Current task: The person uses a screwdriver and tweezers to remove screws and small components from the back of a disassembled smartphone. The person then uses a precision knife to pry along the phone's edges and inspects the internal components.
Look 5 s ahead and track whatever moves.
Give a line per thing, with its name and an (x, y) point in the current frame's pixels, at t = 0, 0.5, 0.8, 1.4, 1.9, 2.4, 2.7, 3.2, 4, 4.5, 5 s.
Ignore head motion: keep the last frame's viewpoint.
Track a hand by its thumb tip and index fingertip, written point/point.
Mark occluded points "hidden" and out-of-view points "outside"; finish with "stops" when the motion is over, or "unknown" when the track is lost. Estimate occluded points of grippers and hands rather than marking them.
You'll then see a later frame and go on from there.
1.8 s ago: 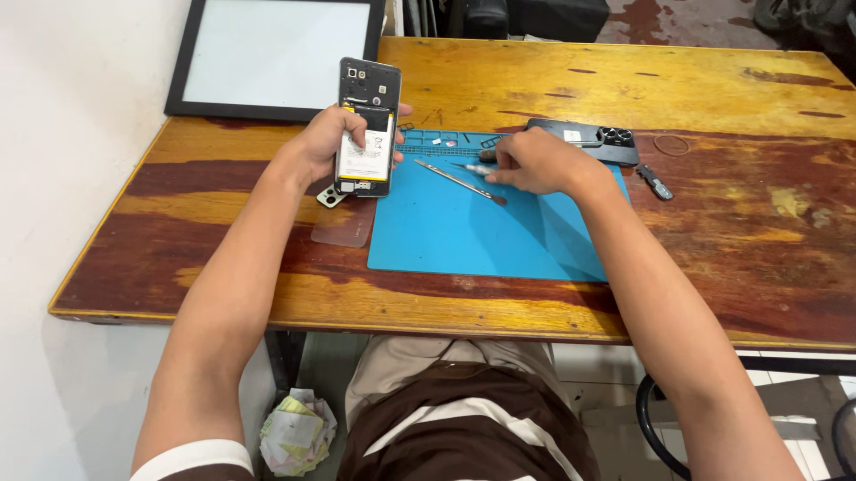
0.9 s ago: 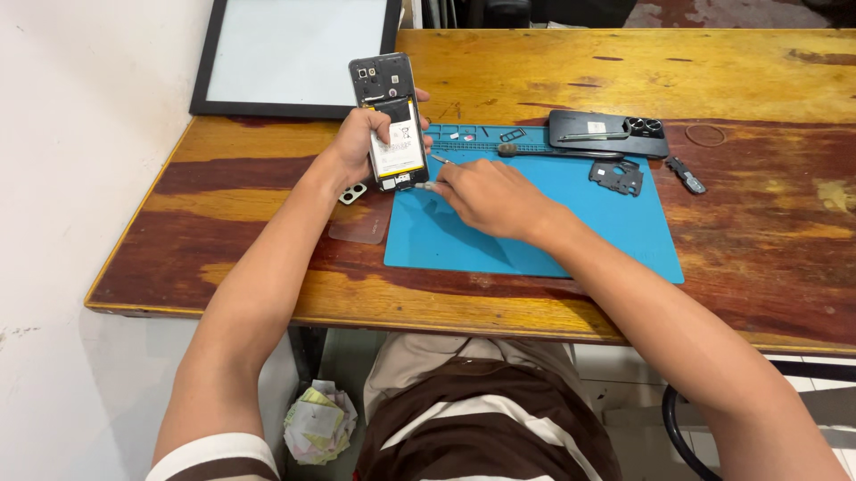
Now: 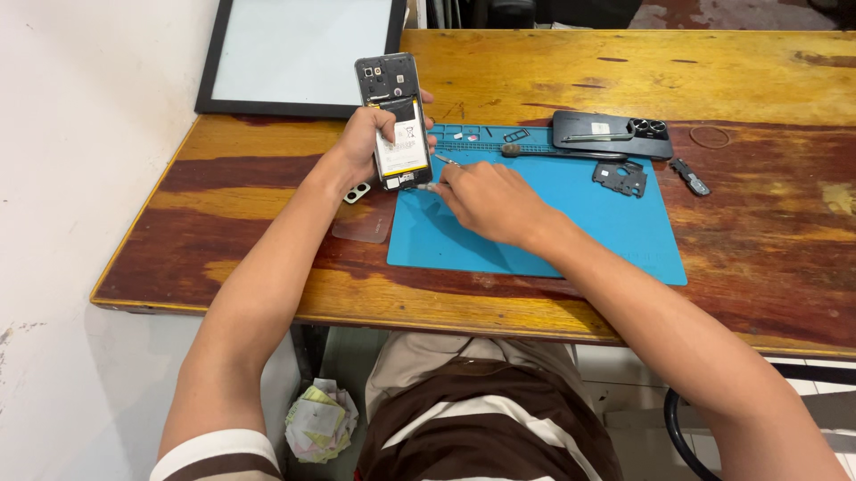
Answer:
opened smartphone with exposed battery: (395, 122) (391, 121) (392, 122) (392, 123) (392, 123) (391, 124) (391, 120) (392, 121) (401, 120) (410, 117) (423, 117)
silver precision screwdriver: (433, 188) (430, 189) (431, 191) (436, 194) (442, 200) (444, 188) (472, 160) (480, 167) (487, 104) (476, 100) (482, 109)
left hand: (389, 135)/(426, 99) (394, 132)/(418, 99) (394, 133)/(419, 99) (395, 133)/(421, 100) (394, 134)/(417, 100) (395, 133)/(420, 100) (387, 135)/(429, 91) (387, 138)/(429, 93) (420, 81)/(430, 116) (442, 88)/(413, 110) (433, 87)/(403, 102)
right hand: (433, 190)/(455, 191) (427, 192)/(454, 190) (425, 196)/(449, 185) (424, 200)/(450, 178) (429, 208)/(451, 201) (432, 196)/(451, 186) (460, 159)/(478, 156) (467, 174)/(490, 169) (436, 175)/(495, 128) (437, 157)/(482, 121) (437, 166)/(492, 133)

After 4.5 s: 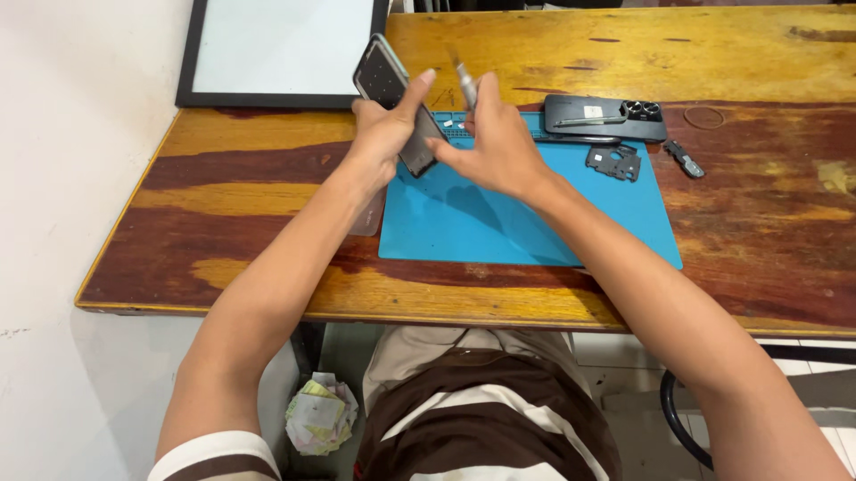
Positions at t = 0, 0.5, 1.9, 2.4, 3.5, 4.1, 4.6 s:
opened smartphone with exposed battery: (400, 106) (414, 105) (367, 93) (368, 94) (366, 104) (376, 101) (374, 103)
silver precision screwdriver: (467, 86) (473, 95) (418, 178) (418, 175) (408, 177) stops
left hand: (431, 74)/(403, 98) (422, 73)/(393, 90) (318, 38)/(403, 71) (321, 40)/(401, 68) (323, 60)/(388, 77) (334, 50)/(407, 71) (334, 55)/(405, 73)
right hand: (429, 146)/(473, 107) (430, 155)/(485, 119) (405, 185)/(426, 191) (404, 183)/(429, 186) (403, 189)/(401, 176) (403, 184)/(406, 175) (400, 188)/(404, 169)

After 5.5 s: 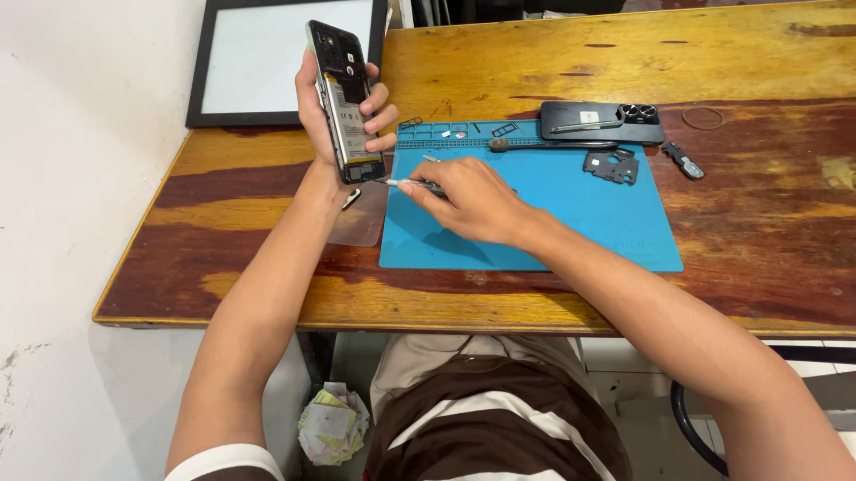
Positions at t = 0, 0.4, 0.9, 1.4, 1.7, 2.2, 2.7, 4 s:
opened smartphone with exposed battery: (345, 103) (360, 108) (381, 127) (385, 129) (415, 129) (413, 127) (406, 109) (385, 125)
silver precision screwdriver: (415, 186) (415, 190) (427, 195) (432, 196) (483, 142) (469, 126) (470, 120) (447, 174)
left hand: (301, 56)/(371, 72) (327, 60)/(387, 80) (353, 79)/(401, 100) (367, 79)/(406, 109) (418, 103)/(413, 118) (412, 105)/(398, 104) (390, 84)/(415, 105) (362, 84)/(417, 106)
right hand: (401, 191)/(414, 191) (410, 200)/(424, 188) (411, 200)/(436, 196) (430, 210)/(440, 188) (480, 155)/(500, 150) (436, 173)/(489, 141) (445, 149)/(443, 149) (428, 184)/(439, 180)

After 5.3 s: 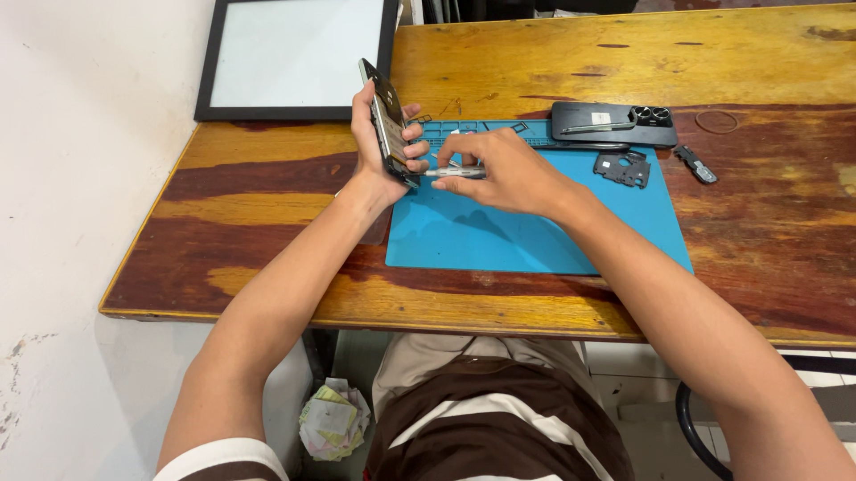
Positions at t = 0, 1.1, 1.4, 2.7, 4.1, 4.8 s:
opened smartphone with exposed battery: (389, 124) (389, 124) (392, 124) (399, 124) (428, 125) (428, 132)
silver precision screwdriver: (452, 172) (451, 172) (445, 177) (453, 179) (482, 104) (475, 114)
left hand: (366, 80)/(415, 109) (366, 81)/(416, 107) (372, 80)/(419, 110) (386, 81)/(425, 113) (426, 104)/(428, 112) (435, 86)/(434, 145)
right hand: (437, 190)/(447, 168) (434, 187)/(444, 170) (435, 168)/(469, 186) (442, 202)/(459, 182) (444, 161)/(492, 121) (434, 159)/(456, 131)

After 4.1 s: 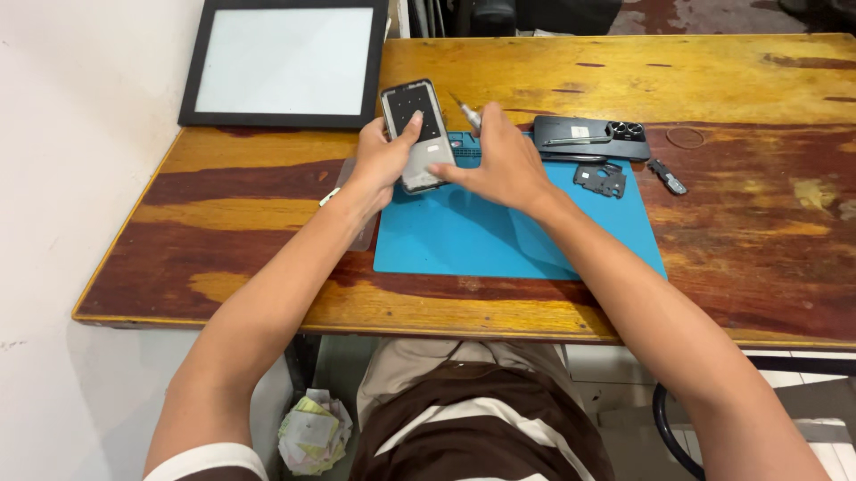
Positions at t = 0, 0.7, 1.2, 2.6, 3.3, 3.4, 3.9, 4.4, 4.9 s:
opened smartphone with exposed battery: (419, 135) (420, 141) (416, 141) (413, 141) (395, 122) (395, 124) (397, 123) (387, 119) (389, 124)
silver precision screwdriver: (471, 116) (465, 125) (465, 125) (469, 130) (464, 134) (463, 137) (460, 138) (509, 230) (528, 257)
left hand: (417, 115)/(418, 122) (427, 97)/(425, 154) (422, 96)/(415, 154) (413, 96)/(432, 138) (391, 89)/(404, 129) (390, 89)/(407, 133) (388, 89)/(413, 123) (378, 88)/(396, 125) (383, 91)/(397, 128)
right hand: (434, 170)/(480, 132) (426, 167)/(447, 141) (424, 171)/(454, 145) (428, 160)/(460, 147) (426, 163)/(457, 157) (427, 162)/(456, 158) (434, 167)/(460, 165) (539, 294)/(569, 242) (546, 326)/(562, 275)

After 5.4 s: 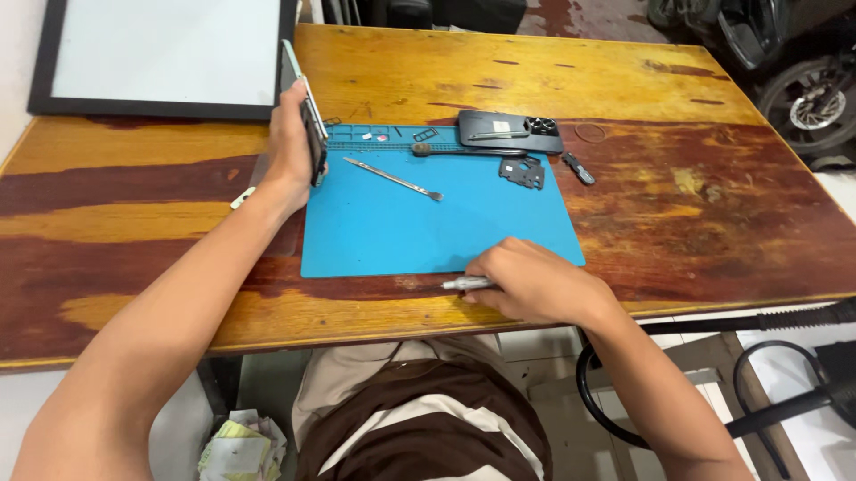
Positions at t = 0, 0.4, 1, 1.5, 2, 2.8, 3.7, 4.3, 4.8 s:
opened smartphone with exposed battery: (306, 114) (306, 115) (308, 112) (305, 110) (309, 112) (307, 113) (325, 132) (345, 131) (332, 122)
silver precision screwdriver: (467, 283) (450, 226) (462, 262) (480, 266) (475, 287) (394, 131) (436, 145) (450, 148) (463, 151)
left hand: (297, 79)/(321, 112) (295, 81)/(327, 105) (298, 80)/(324, 100) (292, 75)/(327, 94) (297, 78)/(331, 98) (292, 79)/(323, 106) (293, 80)/(373, 117) (349, 105)/(326, 97) (246, 83)/(343, 84)
right hand: (474, 301)/(473, 290) (452, 243)/(450, 238) (471, 291)/(463, 285) (483, 289)/(468, 281) (480, 299)/(469, 285) (393, 143)/(401, 138) (436, 150)/(441, 146) (391, 143)/(378, 141) (374, 145)/(360, 137)

